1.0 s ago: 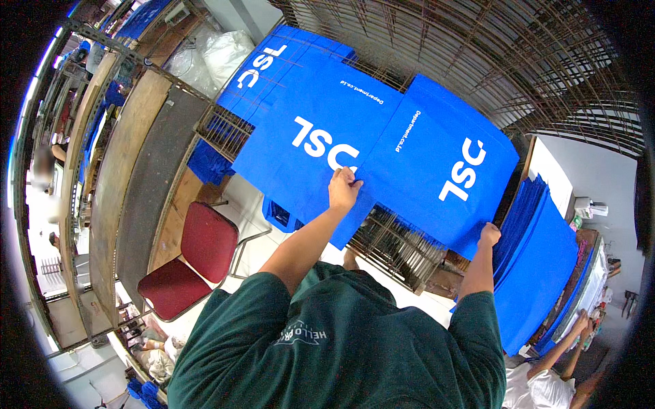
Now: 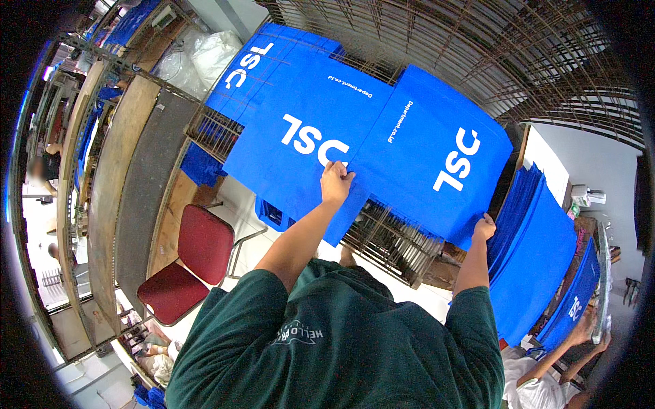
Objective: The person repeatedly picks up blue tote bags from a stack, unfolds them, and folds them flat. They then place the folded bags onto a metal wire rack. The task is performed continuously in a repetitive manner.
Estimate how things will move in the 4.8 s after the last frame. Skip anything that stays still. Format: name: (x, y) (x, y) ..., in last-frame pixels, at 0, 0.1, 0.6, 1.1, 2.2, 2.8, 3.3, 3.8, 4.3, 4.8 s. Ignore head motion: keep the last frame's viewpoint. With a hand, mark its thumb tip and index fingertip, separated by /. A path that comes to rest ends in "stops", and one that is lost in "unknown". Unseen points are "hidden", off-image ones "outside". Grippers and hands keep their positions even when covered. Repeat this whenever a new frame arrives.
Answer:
blue DSL tote bag: (573, 297) (573, 297) (573, 297) (535, 287) outside (352, 333) (116, 296) (86, 223) (124, 139) (131, 192)
left hand: (352, 175)/(342, 174) (352, 175)/(341, 174) (321, 193)/(308, 195) (291, 210)/(277, 217) (413, 299)/(426, 272) outside/(417, 342) unknown
right hand: (483, 221)/(485, 214) (484, 221)/(484, 213) (534, 261)/(531, 258) (523, 290)/(517, 285) unknown

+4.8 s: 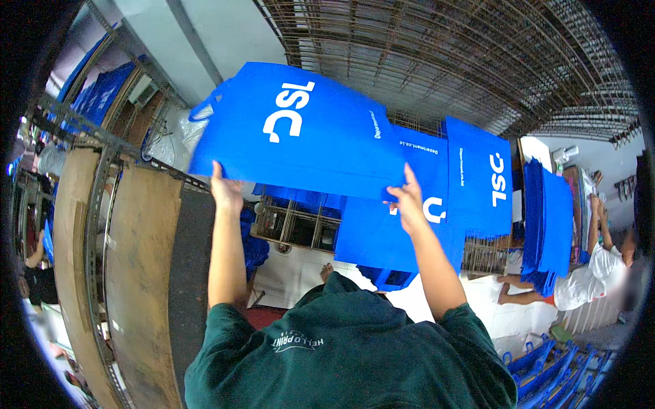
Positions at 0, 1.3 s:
blue DSL tote bag: (302, 133) (332, 130)
left hand: (217, 159)/(227, 151) (265, 167)/(253, 165)
right hand: (390, 190)/(405, 163) (375, 188)/(383, 187)

